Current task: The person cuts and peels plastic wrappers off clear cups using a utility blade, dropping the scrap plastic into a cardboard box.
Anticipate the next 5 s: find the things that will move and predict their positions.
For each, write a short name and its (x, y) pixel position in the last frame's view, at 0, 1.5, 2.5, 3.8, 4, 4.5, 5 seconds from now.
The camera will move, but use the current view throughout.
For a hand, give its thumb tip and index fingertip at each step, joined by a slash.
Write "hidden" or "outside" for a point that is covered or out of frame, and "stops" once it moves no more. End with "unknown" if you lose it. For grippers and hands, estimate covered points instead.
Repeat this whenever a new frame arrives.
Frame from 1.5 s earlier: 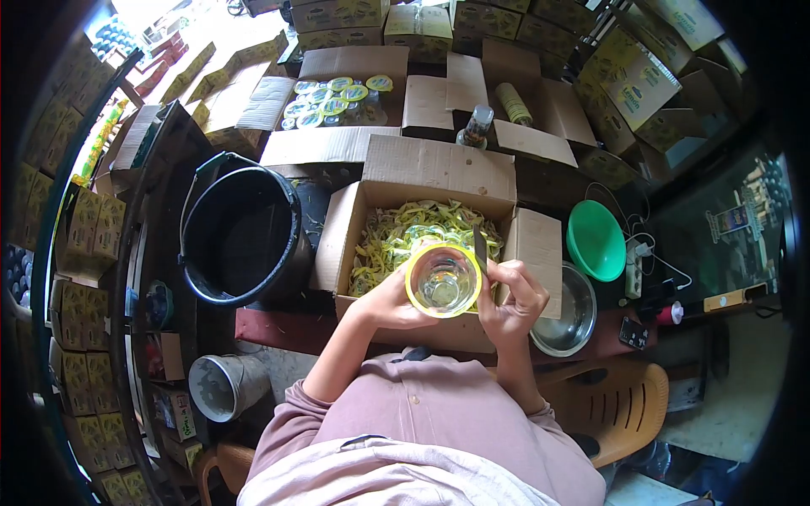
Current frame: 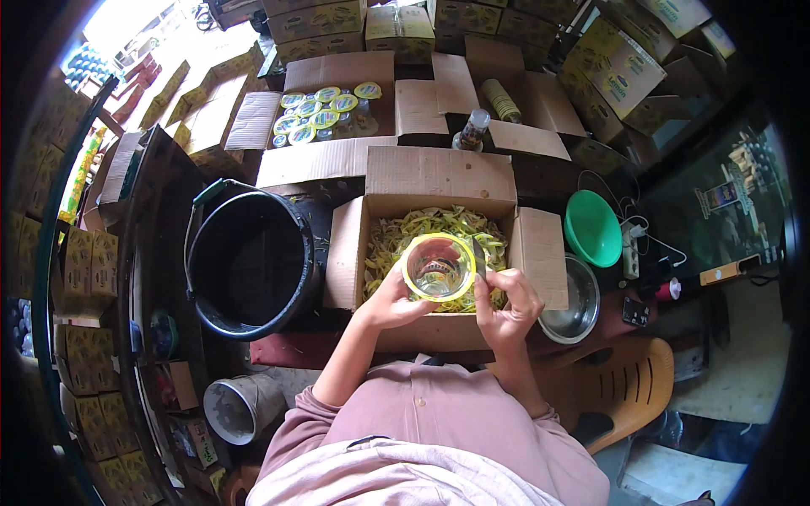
clear plastic cup with yellow rim: (439, 268) (487, 312) (476, 296) (477, 274) (476, 269) (449, 246) (469, 250)
metal utility blade: (480, 259) (513, 279) (514, 283) (514, 253) (519, 254) (521, 252) (510, 249)
left hand: (440, 299)/(446, 242) (504, 343)/(499, 286) (505, 326)/(485, 272) (492, 302)/(479, 245) (493, 296)/(472, 240) (466, 270)/(428, 228) (495, 276)/(470, 241)
right hand: (481, 279)/(488, 279) (517, 299)/(524, 288) (514, 305)/(520, 300) (517, 274)/(524, 271) (520, 273)/(526, 268) (519, 277)/(531, 254) (505, 274)/(517, 255)

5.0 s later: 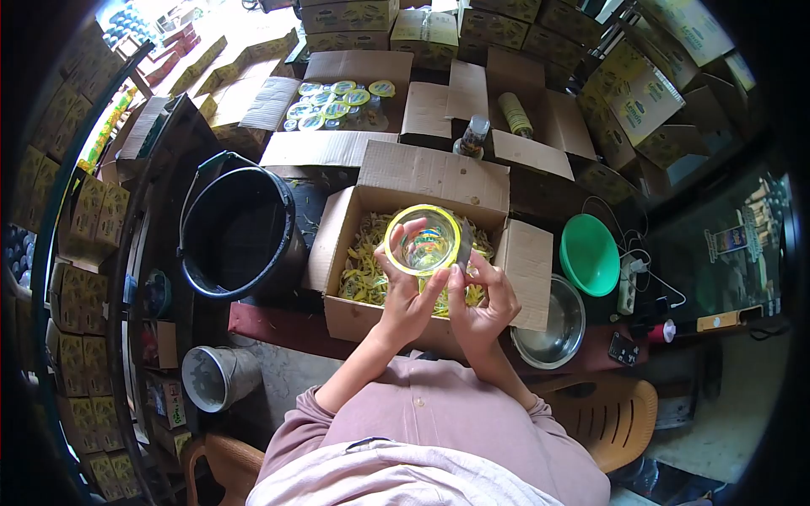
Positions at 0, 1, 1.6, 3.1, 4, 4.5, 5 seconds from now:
clear plastic cup with yellow rim: (423, 242) (423, 246) (424, 249) (431, 256) (430, 259) (430, 264) (427, 265)
left hand: (446, 272)/(428, 233) (442, 267)/(417, 223) (444, 268)/(415, 228) (441, 286)/(426, 232) (438, 285)/(428, 228) (447, 295)/(432, 237) (443, 289)/(429, 235)
right hand: (457, 271)/(470, 253) (467, 261)/(478, 242) (464, 267)/(472, 244) (469, 266)/(476, 245) (467, 274)/(475, 253) (469, 276)/(475, 254) (474, 272)/(484, 249)

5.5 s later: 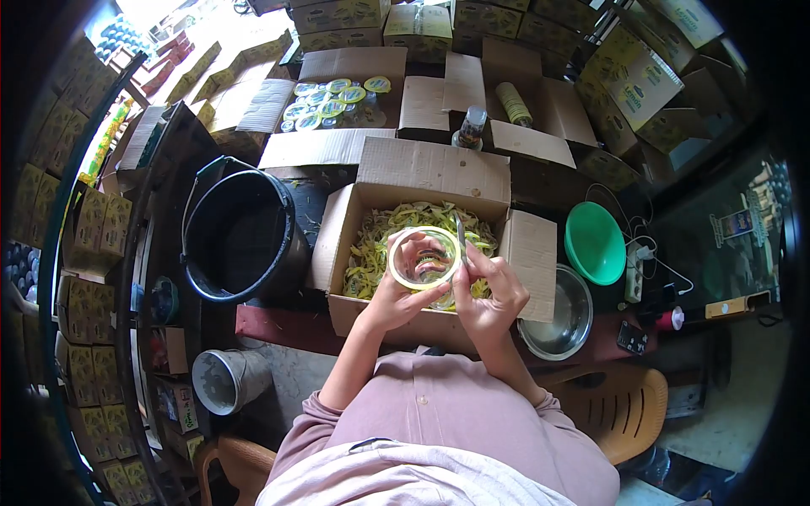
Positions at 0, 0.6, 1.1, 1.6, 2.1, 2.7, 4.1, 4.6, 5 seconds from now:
left hand: (449, 291)/(425, 233) (435, 279)/(421, 230) (448, 289)/(429, 236) (428, 269)/(424, 225) (447, 284)/(427, 232) unknown

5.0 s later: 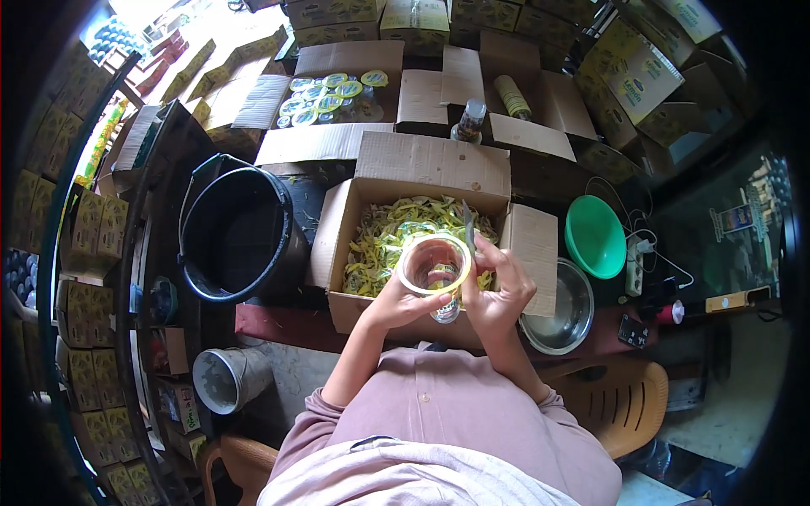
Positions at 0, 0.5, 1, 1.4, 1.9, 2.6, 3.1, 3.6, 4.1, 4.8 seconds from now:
metal utility blade: (470, 231) (468, 243) (466, 250) (471, 237) (469, 250) (479, 241) (470, 249) (461, 260) (470, 247) (462, 256)
left hand: (449, 298)/(442, 241) (425, 283)/(428, 236) (454, 289)/(431, 232) (458, 296)/(436, 238) (453, 294)/(430, 232) (452, 301)/(439, 239) (450, 311)/(446, 250) (441, 306)/(433, 243) (446, 318)/(443, 252) (441, 317)/(441, 253)
right hand: (472, 259)/(478, 235) (471, 270)/(478, 247) (466, 274)/(471, 256) (470, 266)/(476, 249) (470, 273)/(475, 258) (478, 267)/(484, 249) (473, 269)/(475, 253) (467, 283)/(471, 266) (474, 273)/(478, 253) (466, 279)/(469, 259)

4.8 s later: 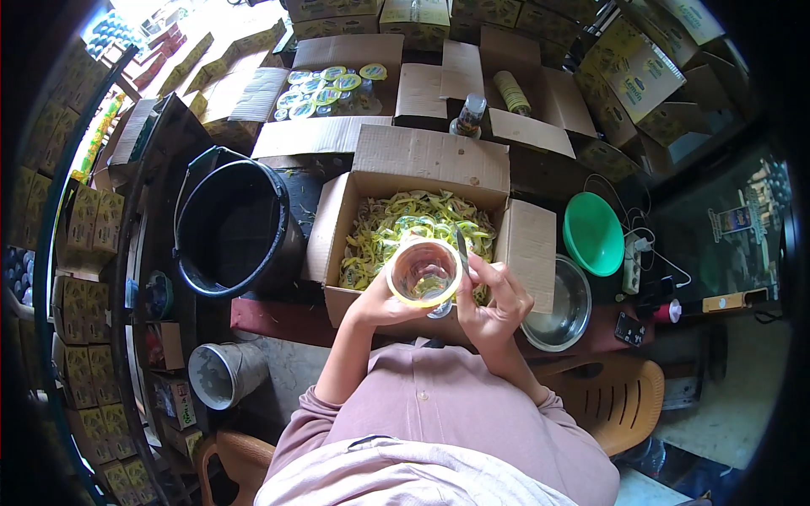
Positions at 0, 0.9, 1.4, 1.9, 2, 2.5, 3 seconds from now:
clear plastic cup with yellow rim: (425, 276) (425, 281) (422, 272) (409, 260) (405, 259) (387, 255) (229, 227)
metal utility blade: (462, 250) (459, 257) (473, 247) (505, 232) (485, 233) (511, 283) hidden
left hand: (439, 313)/(440, 247) (429, 316)/(435, 248) (436, 294)/(438, 240) (409, 262)/(412, 224) (406, 257)/(405, 214) (360, 241)/(371, 210) (208, 238)/(225, 213)
right hand: (466, 274)/(469, 254) (463, 282)/(466, 262) (476, 276)/(480, 254) (492, 261)/(505, 232) (492, 259)/(496, 231) (505, 298)/(524, 274) (465, 270)/(483, 241)

